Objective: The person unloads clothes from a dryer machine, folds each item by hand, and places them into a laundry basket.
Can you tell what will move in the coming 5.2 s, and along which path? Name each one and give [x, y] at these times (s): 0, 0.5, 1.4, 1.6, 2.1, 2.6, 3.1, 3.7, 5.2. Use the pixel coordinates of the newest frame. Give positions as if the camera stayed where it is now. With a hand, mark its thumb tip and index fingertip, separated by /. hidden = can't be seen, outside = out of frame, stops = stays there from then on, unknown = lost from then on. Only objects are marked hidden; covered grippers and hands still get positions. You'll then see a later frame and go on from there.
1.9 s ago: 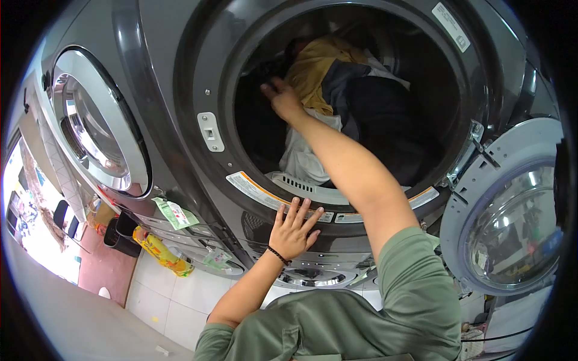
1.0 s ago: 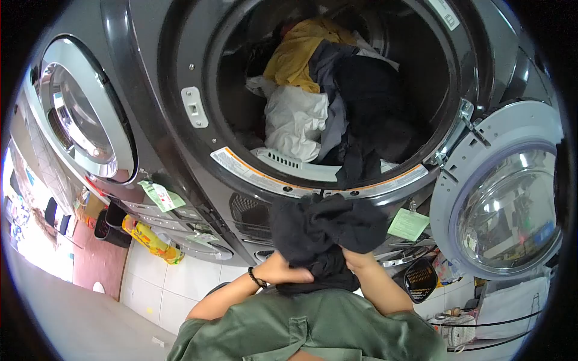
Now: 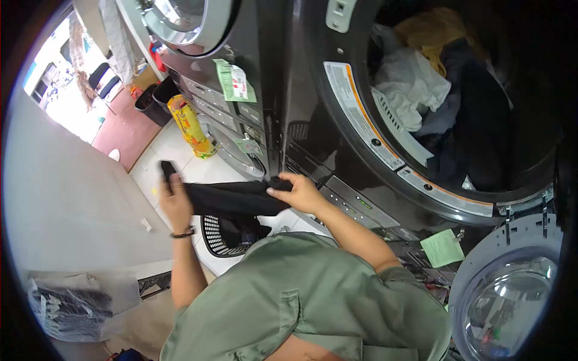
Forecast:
black T-shirt: [230, 199] [223, 205] [190, 178] [210, 222] [215, 293] [226, 232] [226, 229] [210, 216] hidden
left hand: [176, 175]/[172, 171] [154, 187]/[150, 179] [112, 239]/[139, 218] [134, 236]/[140, 230] outside [130, 286]/[124, 273] [203, 215]/[194, 203] [171, 214]/[168, 205] [313, 167]/[319, 159]
right hand: [272, 193]/[275, 179] [276, 172]/[275, 159] [265, 119]/[225, 144] [245, 168]/[242, 163] [461, 215]/[477, 180] [339, 135]/[342, 131] [214, 205]/[213, 207] [221, 193]/[217, 188] [495, 64]/[479, 65]

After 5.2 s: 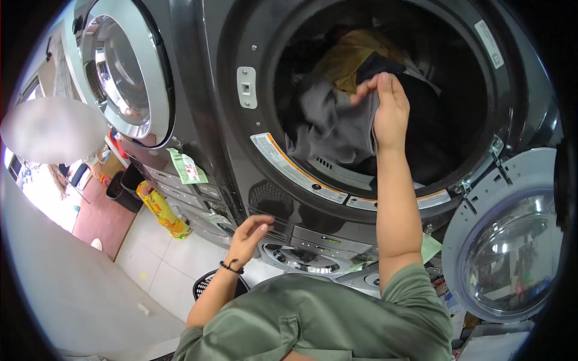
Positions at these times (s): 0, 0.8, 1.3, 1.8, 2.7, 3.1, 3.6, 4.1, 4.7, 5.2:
grey T-shirt: [332, 125] [218, 226] [172, 250] [231, 252] [227, 241] [248, 249] [237, 333] [229, 277] [177, 286] [204, 286]
left hand: [264, 226]/[269, 217] [183, 264]/[191, 231] [87, 301]/[85, 289] [168, 264]/[187, 258] [165, 248]/[174, 236] [159, 239]/[168, 231] [86, 360]/outside [167, 302]/[170, 296] [111, 341]/[105, 331] [194, 294]/[190, 284]
right hand: [383, 74]/[369, 85] [233, 263]/[225, 249] [225, 199]/[212, 191] [242, 224]/[238, 216] [307, 220]/[300, 215] [329, 211]/[332, 204] [477, 236]/[480, 244] [263, 221]/[262, 223] [247, 181]/[245, 177] [202, 287]/[188, 272]

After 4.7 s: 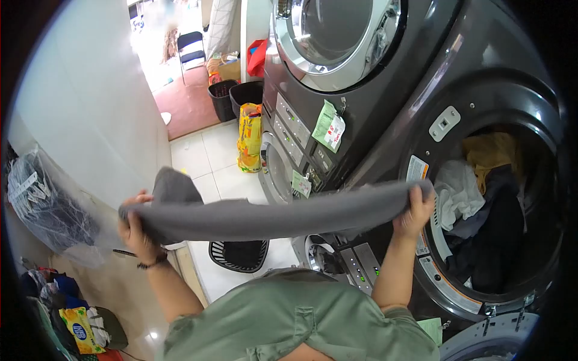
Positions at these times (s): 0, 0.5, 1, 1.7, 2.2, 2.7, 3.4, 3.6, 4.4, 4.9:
grey T-shirt: [271, 218] [277, 232] [231, 205] [253, 246] stops
light blue garment: hidden hidden hidden hidden hidden hidden [544, 176] [536, 172] [517, 164] [515, 170]
dark charcoal trousers: [495, 235] [495, 235] [495, 235] [495, 235] [495, 235] [495, 235] [494, 199] [480, 180] [465, 215] [465, 215]
mustard yellow garment: [491, 153] [491, 153] [491, 153] [491, 153] [491, 153] [491, 153] [472, 135] [502, 148] stops
white garment: [457, 192] [457, 192] [457, 192] [457, 192] [457, 192] [457, 187] [440, 186] stops
left hand: [137, 208]/[137, 194] [263, 233]/[266, 222] [205, 218]/[204, 210] [315, 224]/[318, 214] [463, 236]/[476, 216] [454, 223]/[452, 222] [496, 212]/[514, 295] [506, 248]/[515, 304] [394, 206]/[409, 231] [432, 249]/[437, 249]
right hand: [409, 190]/[409, 185] [279, 233]/[278, 212] [261, 225]/[252, 215] unknown

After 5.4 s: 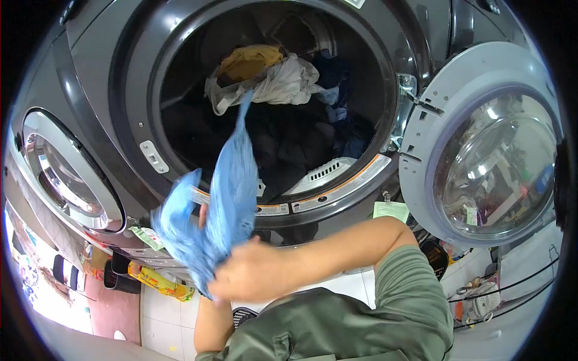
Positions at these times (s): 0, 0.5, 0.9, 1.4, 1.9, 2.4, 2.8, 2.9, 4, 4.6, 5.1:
light blue garment: [217, 212] [173, 310] [196, 344] [194, 333] stops
navy blue shorts: [352, 134] [338, 144] [344, 140] [346, 142] [234, 203] [215, 289] [161, 301] [155, 307] [136, 336] [142, 337] [209, 337]
left hand: [210, 232]/[221, 219] [194, 297]/[192, 290] [211, 342]/[203, 343] [238, 310]/[233, 312] [265, 280]/[238, 250] [219, 292]/[217, 282] [192, 307]/[166, 300] [193, 305]/[161, 294] [142, 334]/[145, 322] [180, 324]/[178, 315] [221, 331]/[225, 328]
right hand: [225, 286]/[224, 277] [337, 144]/[341, 134] [325, 136]/[326, 129] [339, 151]/[344, 133] [228, 246]/[227, 241] [247, 280]/[226, 255] [170, 280]/[174, 284] [166, 288]/[171, 290] [173, 266]/[164, 268] [201, 312]/[183, 291] [221, 309]/[224, 309]

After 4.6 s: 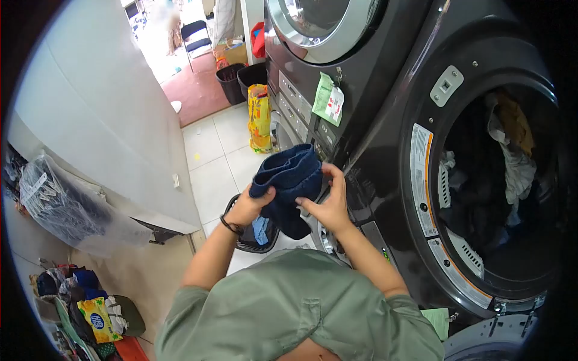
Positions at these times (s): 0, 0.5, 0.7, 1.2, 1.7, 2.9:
navy blue shorts: [287, 185] [274, 221] [257, 206] [260, 205] [291, 233] [291, 233]
dark charcoal trousers: [479, 199] [479, 199] [479, 199] [479, 199] [479, 199] [387, 209]
left hand: [273, 184]/[277, 174] [266, 214]/[269, 215] [253, 195]/[251, 197] [230, 206]/[222, 204] [286, 203]/[285, 195] [284, 174]/[296, 149]
right hand: [299, 201]/[314, 170] [294, 206]/[294, 208] [282, 197]/[283, 197] [296, 197]/[295, 184] [505, 214]/[512, 213] [325, 225]/[315, 198]

